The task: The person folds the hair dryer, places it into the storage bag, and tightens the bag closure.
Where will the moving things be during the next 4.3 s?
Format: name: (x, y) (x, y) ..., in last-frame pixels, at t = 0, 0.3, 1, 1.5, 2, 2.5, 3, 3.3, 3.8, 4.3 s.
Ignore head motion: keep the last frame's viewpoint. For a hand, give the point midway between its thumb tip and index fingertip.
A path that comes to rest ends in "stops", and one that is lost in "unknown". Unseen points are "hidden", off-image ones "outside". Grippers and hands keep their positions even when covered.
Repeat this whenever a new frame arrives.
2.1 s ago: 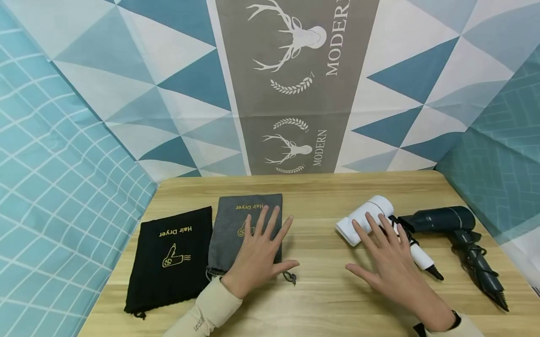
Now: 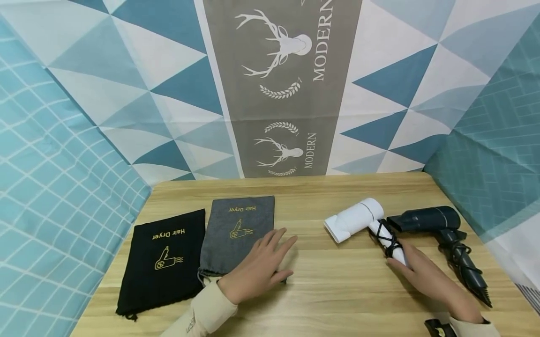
white folding hair dryer: (367, 220) (367, 220) (369, 222) (369, 221) (369, 222) (370, 221) (369, 221) (368, 221) (363, 223) (351, 228)
left hand: (291, 256) (301, 248) (328, 233) (346, 227) (355, 227) (357, 223) (354, 223) (355, 225) (351, 222) (342, 221)

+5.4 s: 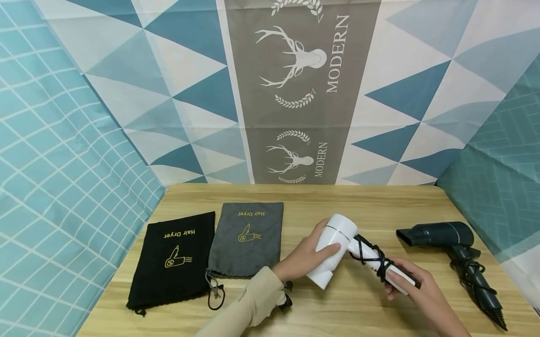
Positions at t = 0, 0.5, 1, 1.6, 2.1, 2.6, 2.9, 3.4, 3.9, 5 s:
white folding hair dryer: (342, 245) (334, 251) (311, 261) (286, 264) (286, 265) (285, 264) (285, 264) (285, 265) (286, 266) (289, 269)
left hand: (333, 232) (321, 237) (297, 247) (270, 247) (267, 248) (268, 248) (267, 248) (267, 249) (266, 250) (269, 253)
right hand: (383, 268) (383, 265) (358, 272) (330, 273) (331, 275) (330, 275) (330, 275) (330, 275) (331, 275) (323, 284)

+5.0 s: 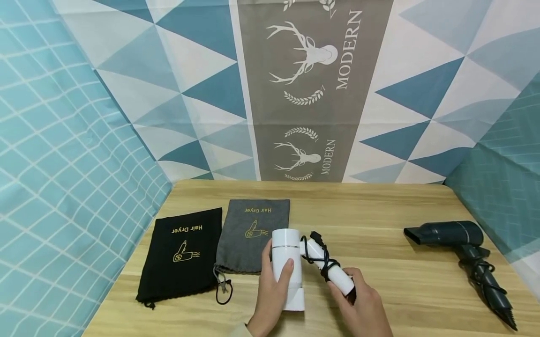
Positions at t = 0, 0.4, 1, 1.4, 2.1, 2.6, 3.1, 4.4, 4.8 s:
left hand: (278, 250) (281, 251) (277, 257) (276, 257) (274, 259) (276, 262) (280, 258) (239, 277) (251, 266)
right hand: (331, 281) (329, 278) (325, 280) (321, 277) (318, 279) (310, 287) (313, 285) (322, 279) (324, 278)

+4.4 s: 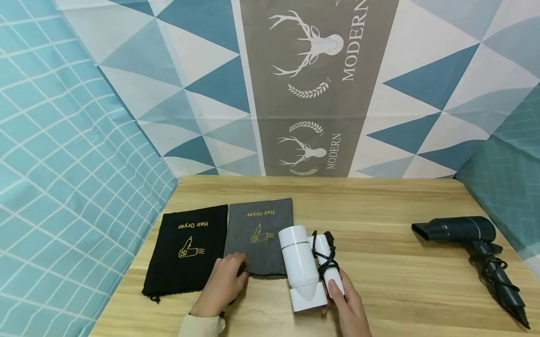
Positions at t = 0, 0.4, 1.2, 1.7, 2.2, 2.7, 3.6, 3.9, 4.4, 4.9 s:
white folding hair dryer: (310, 266) (311, 265) (311, 268) (315, 266) (310, 271) (289, 297) (307, 272) (303, 276) (301, 281) (316, 266)
grey drawstring bag: (260, 237) (262, 239) (269, 247) (268, 249) (260, 250) (265, 244) (272, 237) (270, 235) (266, 239) (282, 231)
left hand: (244, 273) (256, 262) (257, 224) (264, 230) (265, 234) (273, 234) (271, 237) (283, 237) (295, 247) (276, 243)
right hand: (327, 276) (329, 274) (331, 276) (335, 275) (327, 275) (307, 296) (319, 280) (320, 280) (318, 281) (332, 273)

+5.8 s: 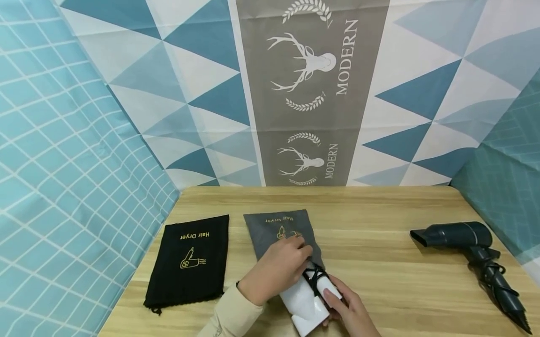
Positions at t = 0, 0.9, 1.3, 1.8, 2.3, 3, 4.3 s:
white folding hair dryer: (307, 291) (311, 278) (315, 297) (319, 284) (322, 281) (325, 285) (333, 261)
grey drawstring bag: (284, 242) (294, 244) (303, 248) (307, 245) (315, 244) (315, 250) (320, 244)
left hand: (304, 261) (310, 257) (320, 272) (303, 265) (294, 273) (307, 281) (327, 247)
right hand: (319, 284) (320, 294) (318, 295) (326, 287) (331, 281) (335, 282) (326, 265)

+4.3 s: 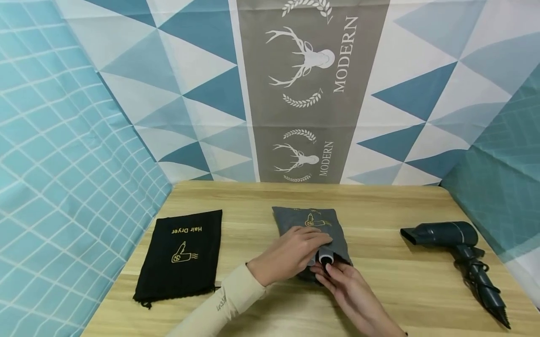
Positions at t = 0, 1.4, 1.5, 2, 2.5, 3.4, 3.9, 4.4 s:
left hand: (320, 244) (311, 282) (310, 288) (280, 275) (278, 281) (260, 288) (238, 294) (237, 297)
right hand: (319, 262) (322, 276) (323, 281) (342, 273) (337, 302) (363, 289) (396, 295) (396, 298)

